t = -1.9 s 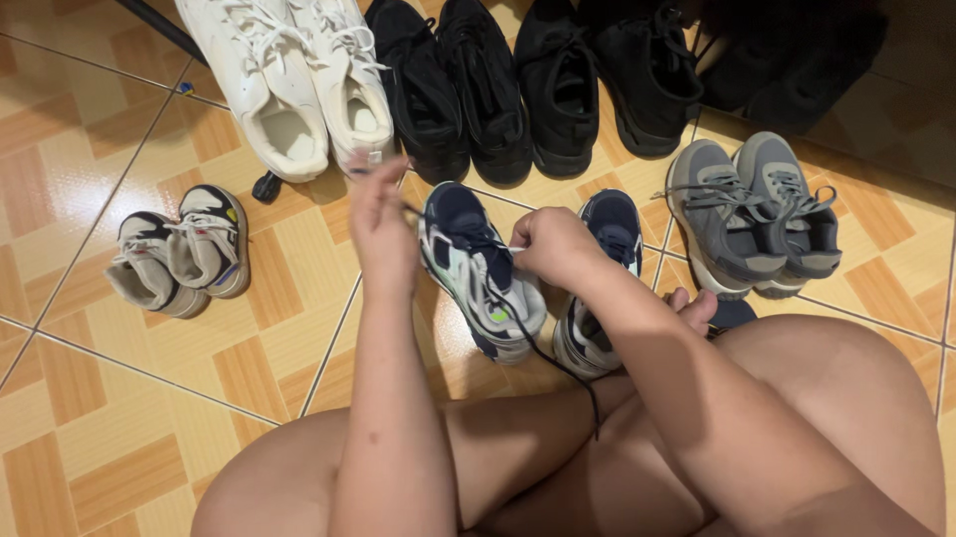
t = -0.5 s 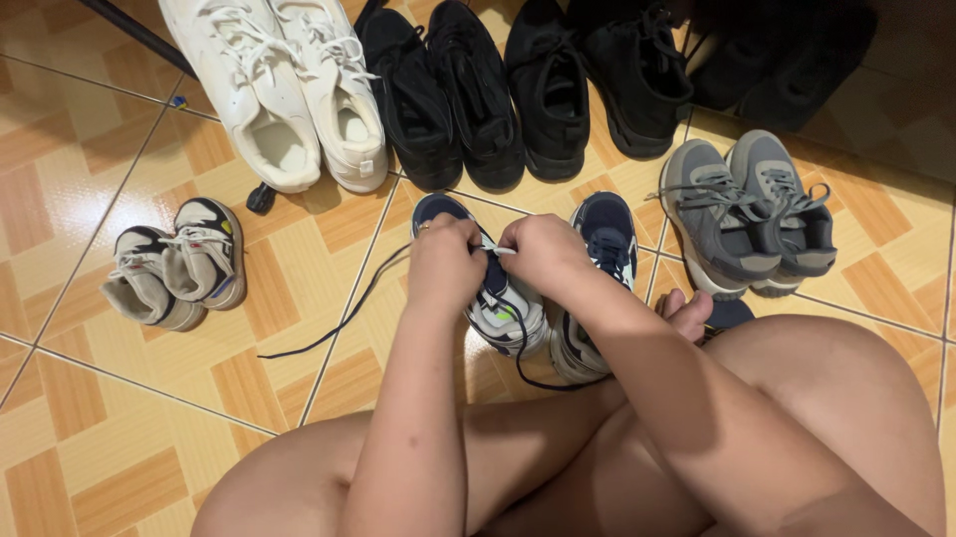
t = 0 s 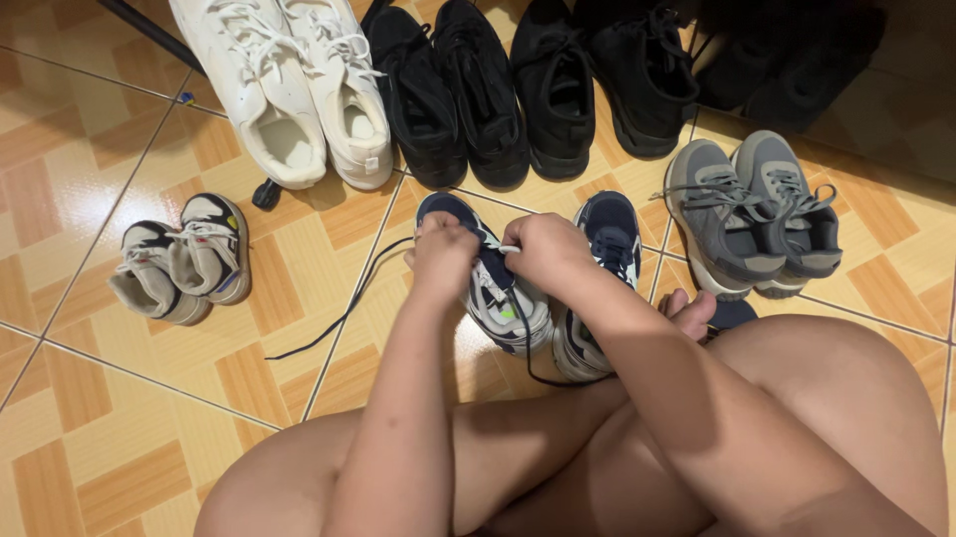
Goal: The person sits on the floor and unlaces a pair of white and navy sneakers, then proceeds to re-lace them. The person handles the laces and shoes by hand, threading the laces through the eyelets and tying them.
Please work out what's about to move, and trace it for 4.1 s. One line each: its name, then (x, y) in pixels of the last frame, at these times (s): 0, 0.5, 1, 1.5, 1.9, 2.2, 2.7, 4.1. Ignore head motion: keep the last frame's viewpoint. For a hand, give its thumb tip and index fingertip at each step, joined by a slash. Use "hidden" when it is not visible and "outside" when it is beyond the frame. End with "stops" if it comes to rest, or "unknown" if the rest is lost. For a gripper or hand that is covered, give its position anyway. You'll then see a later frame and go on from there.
navy and white sneaker: (487, 283) (476, 274) (495, 266) (501, 271) (494, 278) (496, 278) (476, 292) (479, 288)
navy shoelace: (403, 246) (398, 247) (384, 237) (422, 260) (505, 232) (530, 224) (486, 263) (453, 259)
left hand: (472, 239)/(461, 228) (303, 201)/(362, 215) (201, 246)/(201, 241) (499, 270)/(471, 249) (459, 262)/(467, 245) (462, 272)/(457, 262) (454, 280)/(432, 271) (448, 240)/(444, 261)
right hand: (513, 260)/(511, 253) (519, 262)/(518, 250) (510, 241)/(505, 223) (512, 248)/(502, 240) (558, 192)/(532, 221) (609, 136)/(583, 133) (717, 138)/(658, 157) (499, 263)/(482, 242)

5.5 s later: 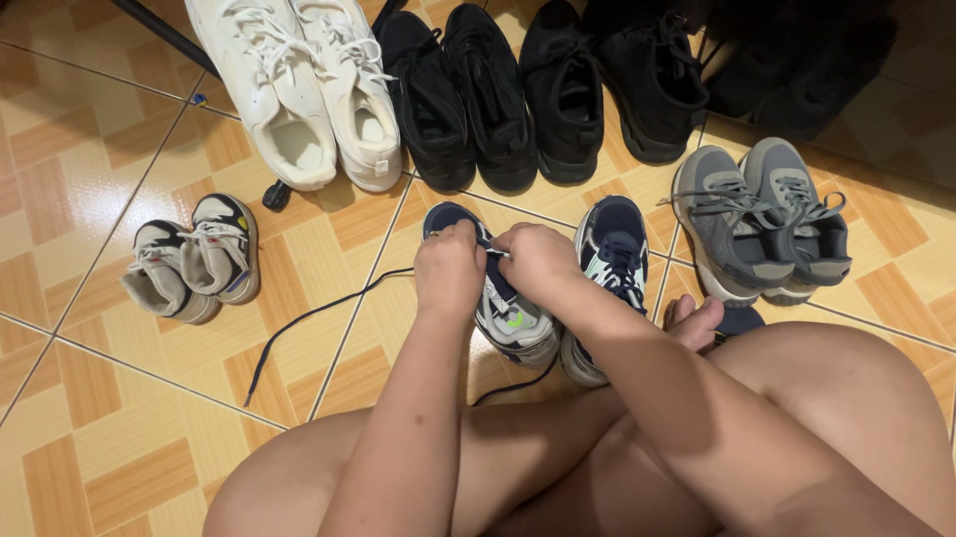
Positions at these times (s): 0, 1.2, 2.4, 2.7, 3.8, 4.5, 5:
navy and white sneaker: (496, 289) (451, 310) (483, 291) (478, 301) (483, 290) (471, 310) (489, 330)
navy shoelace: (391, 276) (294, 220) (451, 250) (350, 302) (346, 346) (254, 246) (147, 71)
left hand: (476, 248)/(469, 246) (204, 170)/(89, 153) (438, 229)/(434, 208) (444, 243)/(445, 242) (461, 243)/(457, 241) (547, 250)/(547, 264) (511, 166)/(495, 183)
right hand: (506, 262)/(494, 245) (479, 264)/(468, 251) (490, 253)/(476, 245) (473, 267)/(464, 259) (503, 272)/(501, 261) (506, 276)/(499, 272) (556, 242)/(564, 234)

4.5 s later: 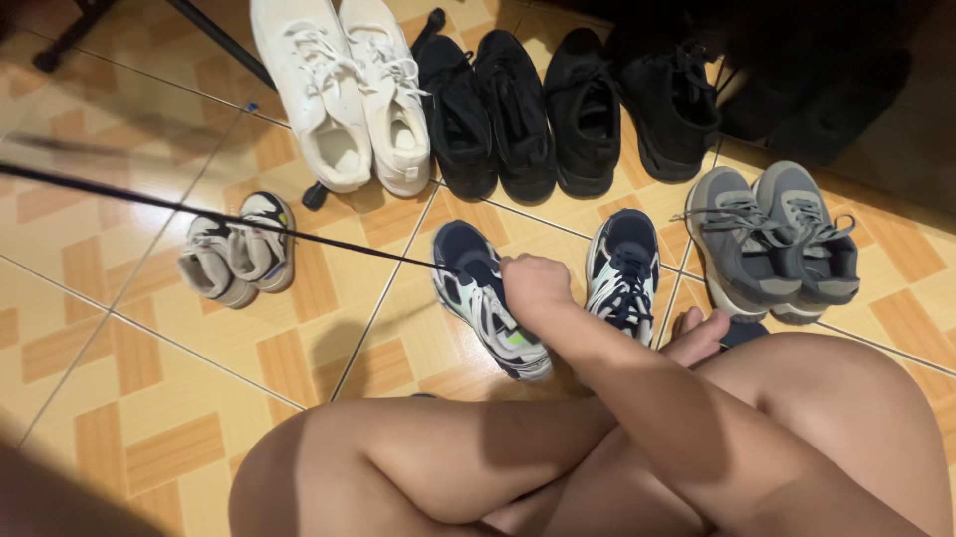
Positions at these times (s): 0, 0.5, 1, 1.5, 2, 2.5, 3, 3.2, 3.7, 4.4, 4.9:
navy and white sneaker: (485, 298) (502, 316) (502, 316) (469, 271) stops
navy and white sneaker: (621, 283) (621, 283) (581, 287) (544, 291) (546, 288) (545, 297) (558, 297) (557, 293) (538, 302) (529, 292) (544, 297)
navy shoelace: (284, 233) (212, 66) (427, 294) (375, 250) stops
navy shoelace: (629, 288) (629, 288) (578, 286) (544, 287) (549, 292) (541, 289) (557, 290) (566, 289) (540, 285) (542, 282) (550, 289)
left hand: (559, 249)/(558, 264) (530, 163)/(514, 179) (402, 226)/(382, 229) (499, 296)/(496, 268) (552, 341)/(548, 346) (529, 303)/(515, 294) (522, 272)/(518, 278) (556, 295)/(534, 287) (525, 286)/(529, 283) (501, 274)/(512, 264) (525, 273)/(533, 266)
right hand: (518, 274)/(511, 271) (569, 242)/(577, 236) (605, 307)/(598, 236) (567, 306)/(564, 275) (569, 319)/(548, 280) (567, 304)/(572, 291) (576, 262)/(587, 278) (581, 297)/(582, 275) (548, 306)/(560, 292) (571, 255)/(577, 250) (575, 315)/(574, 290)

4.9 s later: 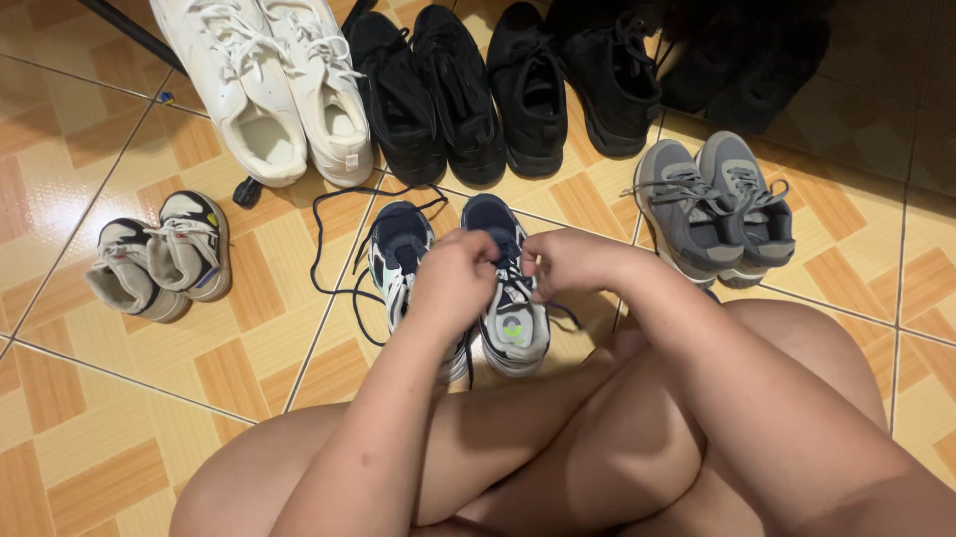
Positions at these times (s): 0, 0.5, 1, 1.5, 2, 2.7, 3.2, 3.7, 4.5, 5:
navy shoelace: (511, 277) (512, 265) (513, 290) (516, 269) (507, 261) (509, 265) (536, 258) (526, 273) (519, 290) (517, 300)
left hand: (483, 263)/(490, 255) (522, 286)/(512, 282) (509, 271)/(520, 288) (515, 259)/(516, 269) (518, 262)/(486, 273) (496, 274)/(497, 291) (536, 264)/(528, 260) (515, 256)/(516, 258) (514, 247)/(512, 251) (520, 262)/(512, 261)
right hand: (537, 302)/(534, 276) (524, 282)/(511, 246) (521, 278)/(520, 250) (522, 271)/(505, 253) (523, 265)/(509, 247) (538, 274)/(513, 249) (545, 271)/(556, 252) (537, 259)/(542, 252) (521, 266)/(542, 275) (523, 268)/(537, 272)

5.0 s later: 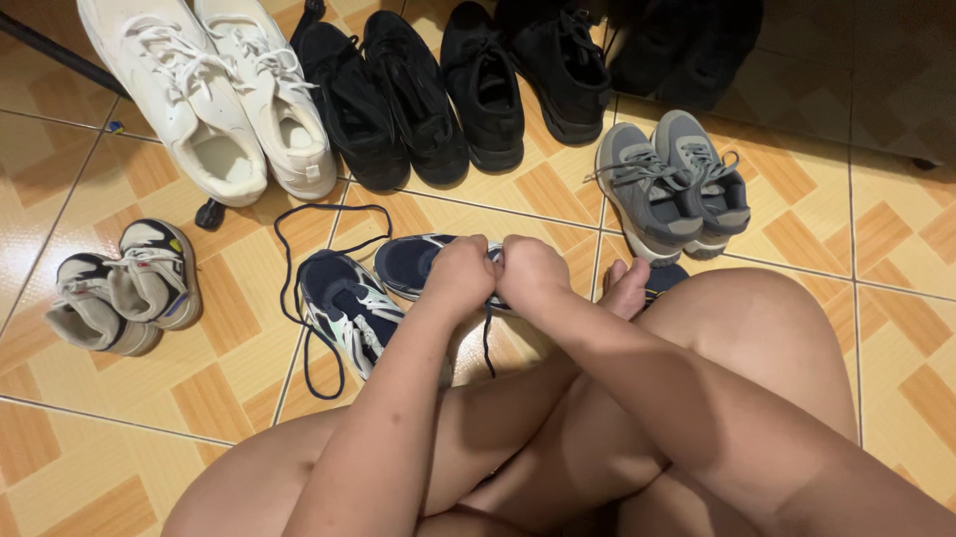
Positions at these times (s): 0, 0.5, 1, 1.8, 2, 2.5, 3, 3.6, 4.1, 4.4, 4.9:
navy and white sneaker: (466, 274) (466, 275) (468, 274) (470, 280) (462, 276) (462, 277) (465, 277) (513, 310) stops
navy shoelace: (491, 298) (491, 290) (495, 294) (497, 287) (494, 289) (491, 290) (480, 311) (497, 279) stops
left hand: (491, 260)/(483, 259) (481, 251)/(477, 254) (490, 251)/(483, 257) (479, 249)/(469, 258) (479, 252)/(473, 262) (485, 254)/(480, 263) (484, 262)/(473, 256) (491, 291)/(486, 281) (495, 276)/(497, 270) (495, 268)/(496, 267) (487, 266)/(492, 265)
right hand: (495, 266)/(509, 269) (492, 264)/(510, 251) (496, 260)/(507, 250) (508, 249)/(507, 251) (510, 248)/(507, 249) (503, 243)/(509, 244) (506, 259)/(501, 247) (519, 296)/(511, 278) (518, 291)/(516, 286) (521, 292)/(522, 290) (500, 286)/(515, 283)

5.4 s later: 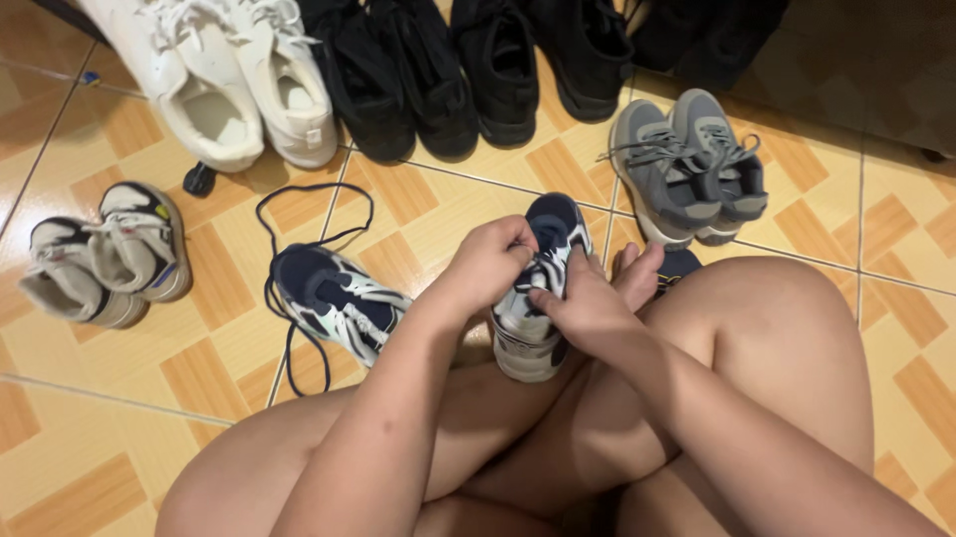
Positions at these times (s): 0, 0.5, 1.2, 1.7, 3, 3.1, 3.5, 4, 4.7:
navy and white sneaker: (538, 288) (516, 295) (482, 271) (441, 317) (437, 315) (441, 322) (437, 317) (441, 274) (444, 257)
navy shoelace: (538, 265) (532, 265) (506, 275) (525, 327) (476, 323) (493, 326) (469, 305) (491, 274) (486, 273)
left hand: (529, 255)/(532, 253) (537, 259)/(516, 260) (503, 278)/(497, 282) (527, 343)/(527, 358) (477, 324)/(466, 343) (487, 358)/(477, 374) (389, 242)/(390, 259) (466, 266)/(481, 250) (479, 252)/(476, 261)
right hand: (534, 296)/(570, 258) (539, 296)/(556, 299) (523, 292)/(547, 299) (521, 287)/(515, 303) (488, 309)/(489, 307) (484, 291)/(483, 301) (488, 312)/(459, 288) (498, 282)/(483, 262) (493, 300)/(479, 240)

